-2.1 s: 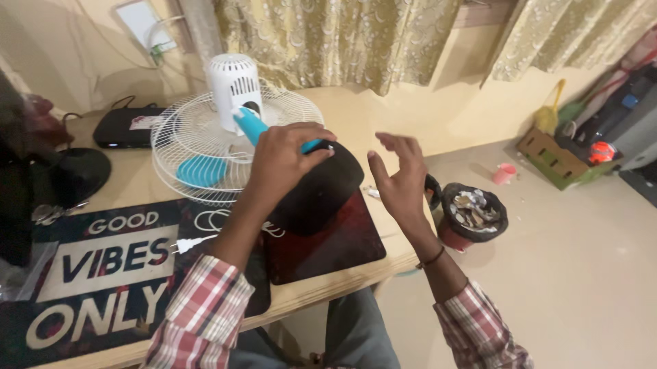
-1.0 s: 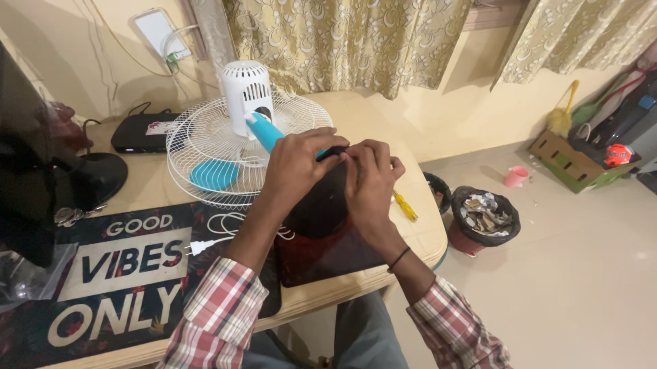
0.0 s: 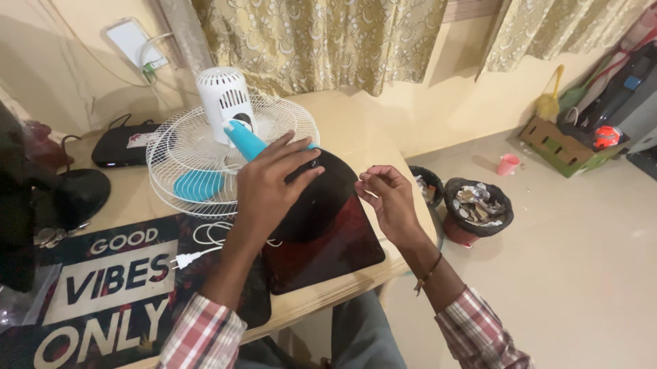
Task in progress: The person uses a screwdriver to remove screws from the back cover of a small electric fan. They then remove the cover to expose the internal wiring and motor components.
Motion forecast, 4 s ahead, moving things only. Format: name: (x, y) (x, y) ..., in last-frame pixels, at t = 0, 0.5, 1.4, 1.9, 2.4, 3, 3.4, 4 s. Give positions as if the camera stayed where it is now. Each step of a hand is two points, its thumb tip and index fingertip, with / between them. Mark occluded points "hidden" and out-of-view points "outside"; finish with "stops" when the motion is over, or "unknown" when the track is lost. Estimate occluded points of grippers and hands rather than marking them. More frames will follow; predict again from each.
black vented base cover: (317, 199) (304, 196) stops
small black rubber foot: (315, 164) (357, 195) (360, 210) (361, 210) (364, 206) (384, 201) (392, 169) (380, 169)
small silver screw: (359, 181) (389, 184) hidden hidden hidden hidden hidden hidden
left hand: (319, 170)/(315, 152) (366, 201)/(362, 182) (365, 213)/(363, 205) (366, 213)/(363, 204) (368, 210)/(363, 194) (384, 204)/(385, 185) (370, 218)/(369, 201) (363, 229)/(354, 202)
right hand: (369, 176)/(371, 172) (397, 187)/(401, 175) (368, 173)/(368, 172) (361, 178)/(356, 164) (390, 199)/(390, 190) (384, 209)/(383, 199) (391, 173)/(393, 167) (382, 171)/(382, 167)

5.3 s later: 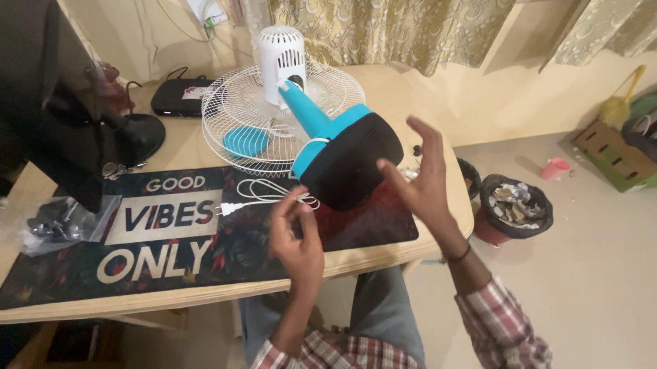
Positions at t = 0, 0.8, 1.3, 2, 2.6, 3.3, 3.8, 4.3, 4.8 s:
black vented base cover: (350, 161) (353, 162) (354, 162) (343, 172) (350, 176) (396, 194) (422, 214) (430, 192) (446, 186)
left hand: (306, 206)/(297, 191) (341, 204)/(304, 183) (331, 203)/(311, 187) (329, 134)/(336, 118) (331, 126)/(339, 113) (293, 165)/(285, 148) (349, 215)/(344, 203) (397, 194)/(401, 183) (416, 192)/(414, 176)
right hand: (383, 163)/(411, 124) (377, 139)/(393, 124) (377, 142)/(396, 122) (345, 161)/(339, 132) (355, 164)/(356, 144) (406, 202)/(407, 194) (452, 235)/(450, 235) (454, 236)/(458, 236) (517, 236)/(529, 209)

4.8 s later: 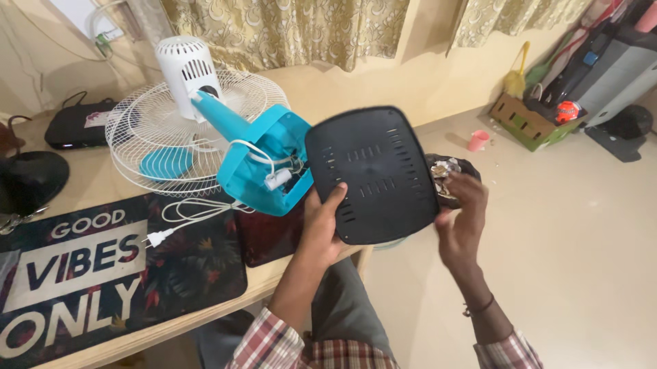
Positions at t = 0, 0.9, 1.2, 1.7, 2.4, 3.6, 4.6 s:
black vented base cover: (372, 175) (395, 108) (367, 86) (343, 90) (326, 98) (314, 110) (314, 110)
left hand: (343, 187)/(341, 171) (328, 168)/(322, 151) (361, 161)/(354, 132) (352, 172)/(338, 144) (333, 172)/(313, 144) (326, 191)/(305, 163) (260, 171)/(211, 154)
right hand: (436, 211)/(443, 183) (436, 138)/(433, 123) (401, 108)/(399, 102) (367, 97)/(367, 92) (350, 103)/(352, 101) (331, 146)/(339, 111) (301, 142)/(314, 94)

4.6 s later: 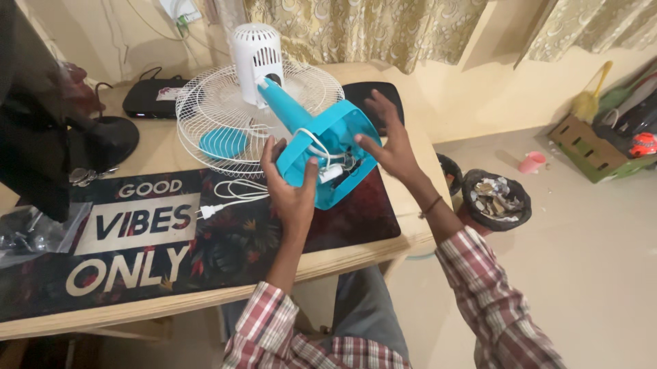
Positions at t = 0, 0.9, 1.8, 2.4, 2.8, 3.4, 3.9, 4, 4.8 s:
blue and white table fan: (280, 118) (258, 107) (259, 121) (267, 124) (261, 126) (261, 126) (273, 124) stops
yellow-handled screwdriver: (411, 177) (411, 177) (411, 177) (411, 172) (398, 150) (339, 124) (370, 125) (383, 134) (385, 189)
left hand: (315, 160)/(273, 138) (267, 110)/(247, 102) (266, 149)/(253, 144) (268, 176)/(225, 157) (272, 208)/(260, 196) (282, 201)/(275, 186) (310, 191)/(301, 167) (312, 191)/(303, 168) (349, 185)/(350, 163)
right hand: (356, 138)/(376, 92) (351, 125)/(365, 91) (404, 185)/(412, 171) (414, 178)/(416, 168) (397, 160)/(395, 155) (326, 127)/(336, 122) (350, 136)/(363, 117) (365, 145)/(376, 125) (386, 196)/(375, 191)

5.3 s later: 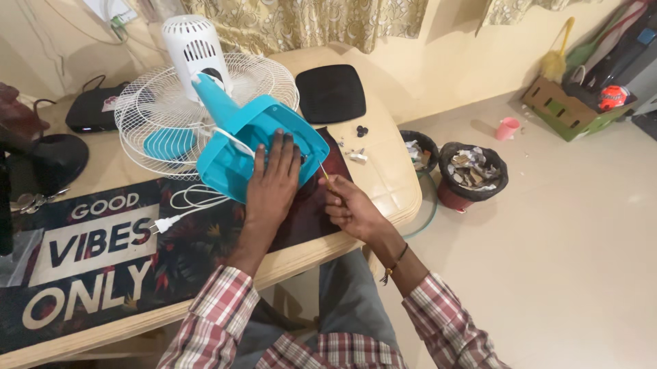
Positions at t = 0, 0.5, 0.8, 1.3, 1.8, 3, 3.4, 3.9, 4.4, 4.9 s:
blue and white table fan: (218, 119) (219, 118) (223, 115) (217, 118) (216, 117) (196, 100) (186, 101) (178, 108) (162, 109) (185, 123)
yellow-handled screwdriver: (326, 177) (332, 172) (334, 173) (336, 166) (323, 171) hidden hidden (302, 89) (284, 66) (306, 97)
left hand: (295, 170)/(294, 146) (305, 183)/(303, 142) (312, 201)/(309, 190) (303, 170)/(301, 143) (307, 158)/(299, 154) (287, 134)/(265, 114) (202, 104)/(149, 51) (148, 112)/(141, 94) (126, 134)/(113, 115) (176, 156)/(160, 138)
right hand: (332, 180)/(325, 184) (334, 171)/(326, 171) (337, 166)/(321, 170) (338, 168)/(327, 171) (332, 170)/(322, 172) (300, 125)/(301, 116) (299, 115)/(297, 106) (293, 111)/(293, 96) (279, 93)/(279, 72) (300, 122)/(303, 105)

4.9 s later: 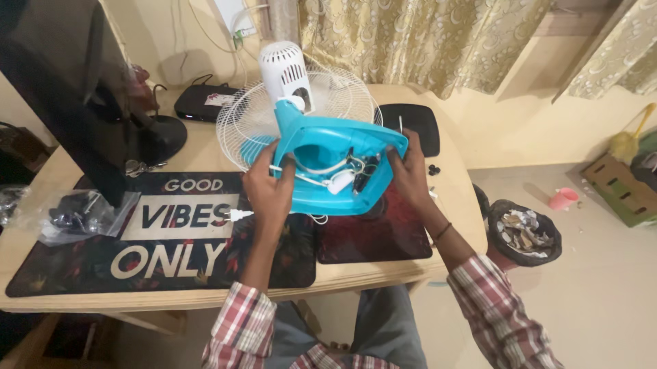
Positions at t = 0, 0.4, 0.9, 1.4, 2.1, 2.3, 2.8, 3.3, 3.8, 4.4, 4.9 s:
yellow-handled screwdriver: (401, 127) (402, 119) (398, 139) (403, 174) (399, 204) (396, 195) (390, 190) (389, 188) (392, 186) (389, 180) (385, 180)
left hand: (289, 156)/(280, 139) (313, 119)/(300, 105) (323, 143)/(295, 113) (373, 194)/(378, 173) (380, 171)/(371, 167) (376, 171)/(370, 170) (376, 170)/(372, 171) (375, 170)/(371, 171) (377, 173)/(377, 163) stops
right hand: (389, 147)/(395, 133) (391, 137)/(393, 129) (385, 153)/(386, 149) (391, 173)/(396, 166) (403, 195)/(387, 191) (400, 190)/(387, 189) (398, 188)/(383, 184) (397, 187)/(383, 185) (397, 183)/(385, 186) (394, 182)/(390, 192) (388, 189)/(392, 190)

